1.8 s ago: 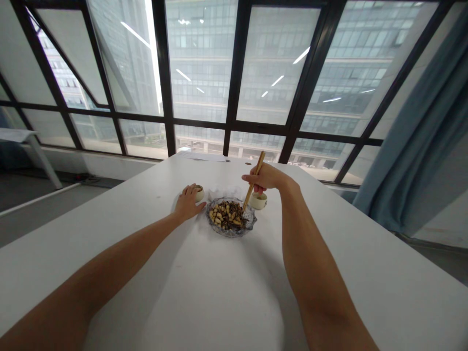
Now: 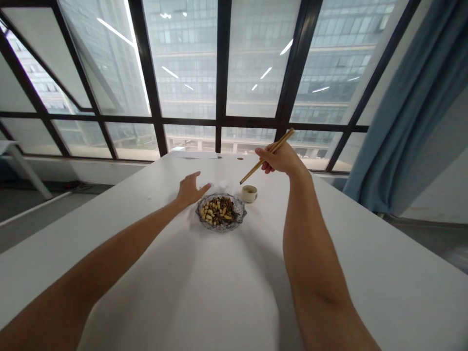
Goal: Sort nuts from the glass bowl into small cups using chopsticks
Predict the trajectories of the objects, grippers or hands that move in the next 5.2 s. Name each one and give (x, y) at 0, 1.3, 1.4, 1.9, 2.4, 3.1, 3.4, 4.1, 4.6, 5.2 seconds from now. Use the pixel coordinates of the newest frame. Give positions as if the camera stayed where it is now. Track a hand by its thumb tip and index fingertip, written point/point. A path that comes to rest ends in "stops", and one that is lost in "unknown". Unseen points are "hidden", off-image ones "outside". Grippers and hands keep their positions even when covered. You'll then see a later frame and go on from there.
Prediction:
wooden chopsticks: (267, 156) (269, 167) (269, 166) (266, 163) (247, 173) (242, 173) (245, 171) (248, 169) (249, 172) (248, 168)
left hand: (209, 186)/(201, 174) (250, 202)/(247, 187) (250, 200)/(245, 189) (229, 189)/(229, 182) (192, 197)/(186, 184) (192, 198)/(186, 184) (192, 199)/(185, 185) (192, 200)/(185, 184) (191, 200)/(185, 184) (194, 197)/(184, 184)
right hand: (254, 150)/(261, 160) (258, 163)/(266, 171) (258, 159)/(265, 171) (259, 149)/(262, 165) (236, 166)/(243, 176) (232, 164)/(239, 175) (234, 161)/(241, 174) (236, 159)/(244, 172) (236, 163)/(245, 175) (237, 157)/(245, 170)

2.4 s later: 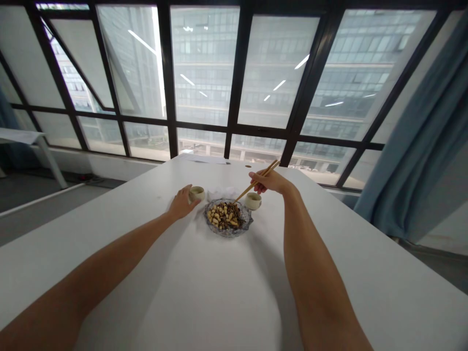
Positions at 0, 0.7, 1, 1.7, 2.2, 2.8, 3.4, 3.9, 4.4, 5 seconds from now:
left hand: (199, 200)/(194, 187) (199, 201)/(195, 187) (200, 202)/(194, 187) (199, 203)/(194, 186) (198, 203)/(194, 187) (201, 200)/(192, 187) (197, 202)/(196, 186) (199, 197)/(189, 188) (215, 195)/(211, 180) (216, 195)/(222, 179)
right hand: (246, 174)/(252, 184) (242, 171)/(248, 183) (244, 169)/(250, 182) (247, 167)/(253, 180) (246, 171)/(255, 183) (248, 165)/(254, 178) (251, 160)/(256, 175) (248, 167)/(256, 180) (250, 167)/(258, 180) (247, 161)/(250, 174)

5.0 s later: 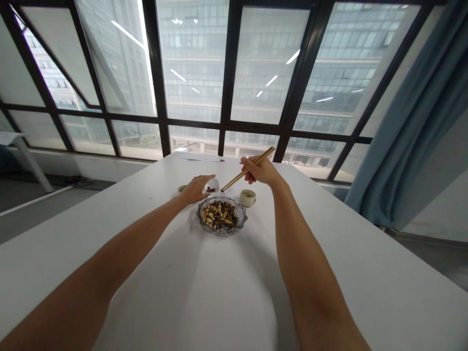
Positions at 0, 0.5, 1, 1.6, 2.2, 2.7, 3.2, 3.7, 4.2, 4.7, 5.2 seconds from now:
wooden chopsticks: (248, 169) (241, 171) (240, 184) (241, 193) (244, 177) (242, 182) (246, 180) (251, 171) (249, 169) (253, 172) (254, 172)
small translucent white cup: (212, 185) (210, 187) (206, 193) stops
left hand: (210, 193)/(215, 177) (212, 194)/(211, 178) (198, 191)/(195, 182) (192, 195)/(182, 185) (192, 196)/(182, 185) (191, 196)/(182, 185) (192, 196)/(182, 185) (192, 197)/(183, 185) (192, 203)/(189, 187) (192, 198)/(184, 186) (204, 192)/(199, 178)
right hand: (240, 157)/(243, 170) (233, 159)/(237, 173) (229, 178)/(238, 186) (226, 187)/(239, 194) (231, 172)/(241, 180) (228, 179)/(241, 185) (233, 173)/(243, 182) (241, 159)/(248, 172) (244, 157)/(247, 171) (241, 162)/(249, 174) (241, 164)/(250, 175)

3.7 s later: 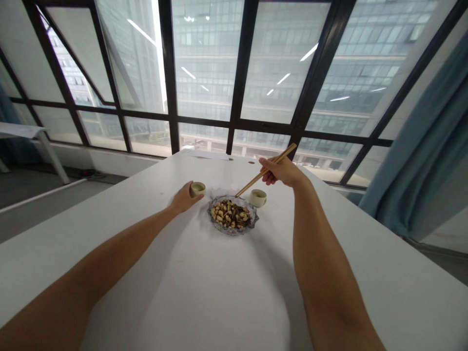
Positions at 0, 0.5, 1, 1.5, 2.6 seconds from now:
wooden chopsticks: (265, 171) (265, 168) (268, 171) (269, 171) (277, 166)
left hand: (202, 195)/(194, 182) (203, 201)/(200, 184) (203, 196)/(195, 183) (214, 190)/(210, 176) (237, 191)/(234, 178)
right hand: (256, 158)/(262, 171) (260, 156)/(262, 170) (256, 160)/(264, 173) (256, 162)/(265, 174) (264, 156)/(272, 169)

